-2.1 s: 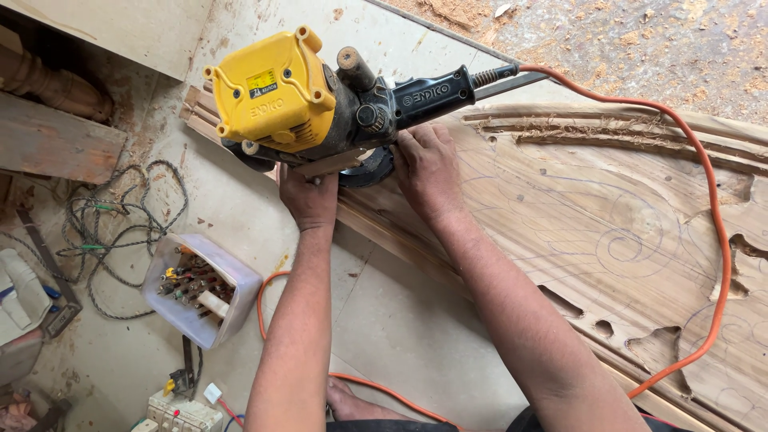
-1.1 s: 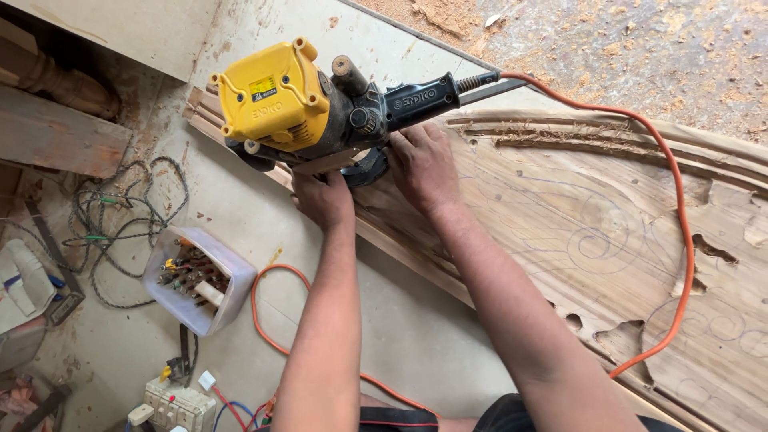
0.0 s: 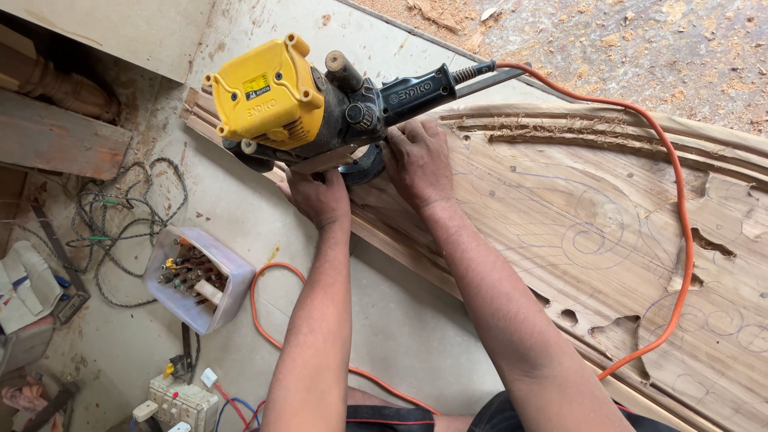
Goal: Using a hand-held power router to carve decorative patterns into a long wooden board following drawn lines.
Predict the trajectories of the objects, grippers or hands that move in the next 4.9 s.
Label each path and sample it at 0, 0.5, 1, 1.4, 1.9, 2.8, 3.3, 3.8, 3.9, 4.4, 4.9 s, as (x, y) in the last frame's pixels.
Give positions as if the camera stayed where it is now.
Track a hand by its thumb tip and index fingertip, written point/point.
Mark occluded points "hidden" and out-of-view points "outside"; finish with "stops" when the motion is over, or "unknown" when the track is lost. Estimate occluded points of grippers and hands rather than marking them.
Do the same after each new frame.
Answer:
yellow and black power router: (319, 110) (315, 110) (324, 110) (329, 109) (325, 108) (329, 107) (333, 105) stops
left hand: (328, 165)/(304, 155) (327, 164)/(307, 158) (331, 164)/(306, 157) (332, 163)/(307, 156) (333, 162)/(311, 155) (334, 161)/(316, 156) (337, 160)/(318, 156) (336, 160)/(321, 155) stops
right hand: (383, 144)/(387, 135) (381, 143)/(384, 135) (383, 141)/(387, 137) (385, 140)/(389, 136) (388, 140)/(391, 135) (392, 141)/(395, 129) (394, 141)/(398, 130) (396, 142)/(399, 130) stops

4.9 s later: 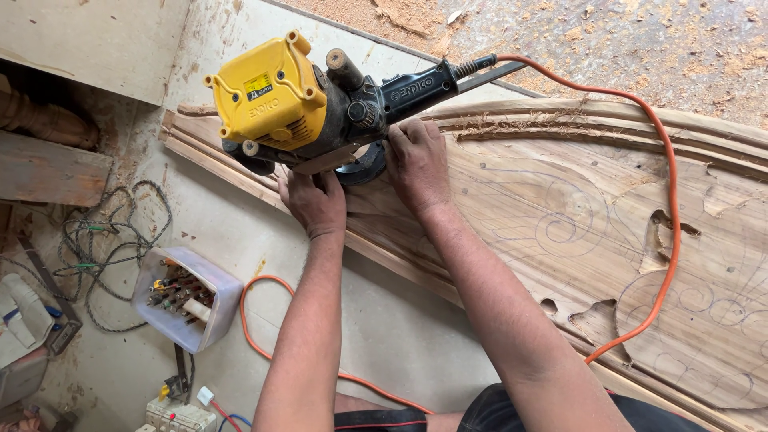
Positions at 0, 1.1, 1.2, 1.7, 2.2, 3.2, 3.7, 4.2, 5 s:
yellow and black power router: (322, 109) (330, 109) (331, 108) (334, 109) (337, 112) (342, 114) stops
left hand: (326, 165)/(311, 161) (333, 163)/(319, 160) (333, 163)/(319, 158) (335, 164)/(323, 162) (338, 165)/(325, 161) (342, 165)/(333, 167) stops
right hand: (386, 143)/(387, 131) (395, 143)/(396, 132) (396, 143)/(397, 133) (400, 143)/(401, 133) (403, 144)/(404, 133) (408, 147)/(411, 135) stops

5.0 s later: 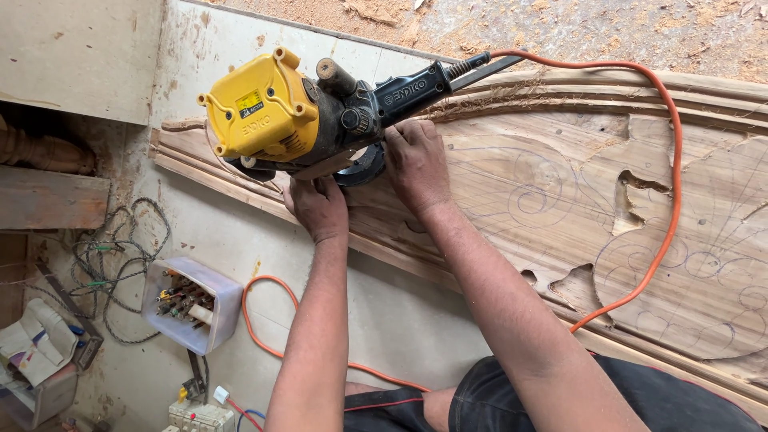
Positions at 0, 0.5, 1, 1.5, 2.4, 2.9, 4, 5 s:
yellow and black power router: (317, 119) (319, 120) (321, 121) (324, 122) (331, 123) (336, 121) (343, 117) (406, 111)
left hand: (325, 170)/(311, 165) (327, 173)/(312, 164) (326, 173)/(314, 164) (329, 172)/(319, 167) (334, 173)/(325, 178) (337, 173)/(331, 181) (344, 171)/(331, 166) (389, 178)/(370, 172)
right hand: (386, 144)/(386, 130) (388, 146)/(388, 131) (389, 147)/(388, 134) (390, 148)/(392, 135) (396, 150)/(396, 136) (400, 149)/(401, 138) (406, 144)/(409, 132) (452, 153)/(465, 153)

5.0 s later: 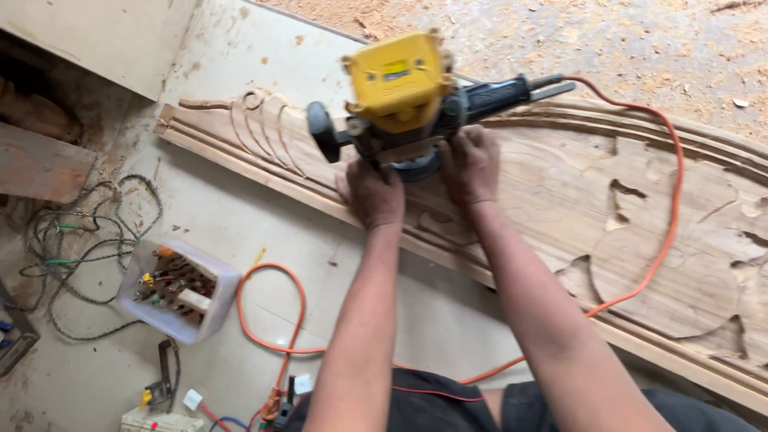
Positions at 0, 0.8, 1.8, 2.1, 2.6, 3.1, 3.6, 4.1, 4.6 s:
yellow and black power router: (408, 106) (345, 113) (353, 107) (355, 107) (357, 105) (359, 104) (361, 102) stops
left hand: (385, 164)/(370, 157) (342, 168)/(329, 159) (346, 166)/(338, 158) (348, 165)/(339, 157) (351, 164)/(342, 158) (352, 163)/(344, 157) (353, 160)/(347, 155) stops
right hand: (442, 147)/(453, 148) (397, 148)/(401, 131) (407, 142)/(410, 130) (409, 143)/(412, 131) (412, 141)/(414, 131) (415, 141)/(417, 130) (418, 140)/(420, 129) (420, 141)/(423, 128) (424, 141)/(426, 129)

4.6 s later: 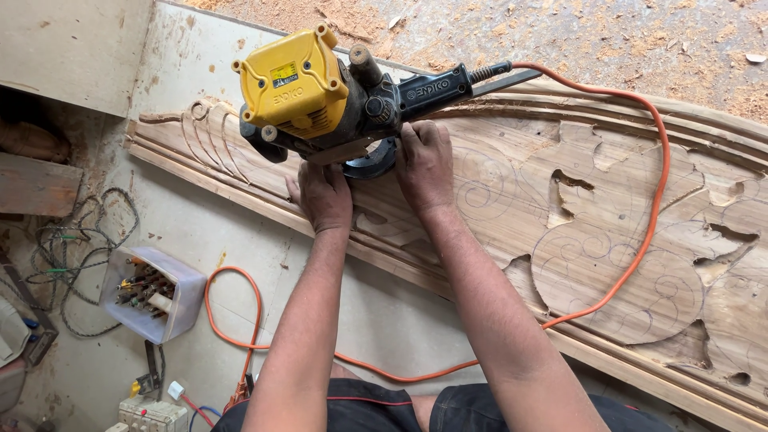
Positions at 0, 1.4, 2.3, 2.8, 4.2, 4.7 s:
yellow and black power router: (337, 102) (374, 104) (302, 89) (289, 76) (300, 73) (298, 77)
left hand: (334, 163)/(323, 154) (346, 160)/(327, 148) (310, 147)/(287, 134) (292, 141)/(273, 129) (290, 138)/(278, 131) (291, 141)/(281, 136)
right hand: (398, 140)/(400, 127) (437, 142)/(435, 131) (360, 58)/(355, 56) (334, 53)/(333, 44) (345, 128)/(363, 129) (343, 128)/(356, 128)

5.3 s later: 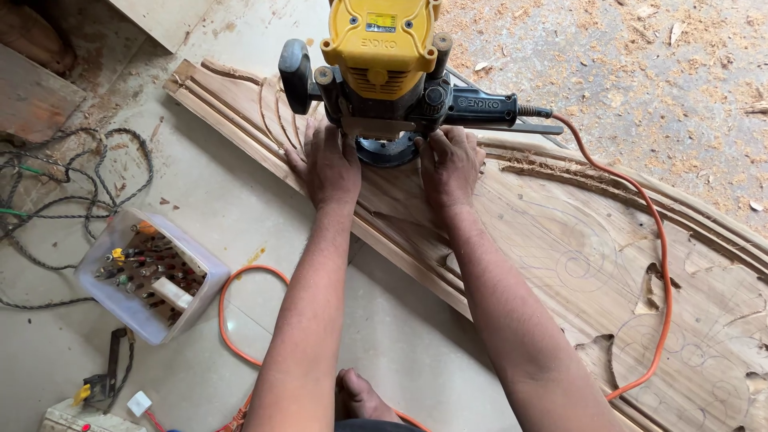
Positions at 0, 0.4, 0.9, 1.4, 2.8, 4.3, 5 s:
left hand: (347, 136)/(334, 124) (348, 136)/(333, 122) (349, 136)/(334, 123) (347, 134)/(333, 123) (352, 137)/(338, 127) (359, 135)/(346, 120) (363, 132)/(347, 132)

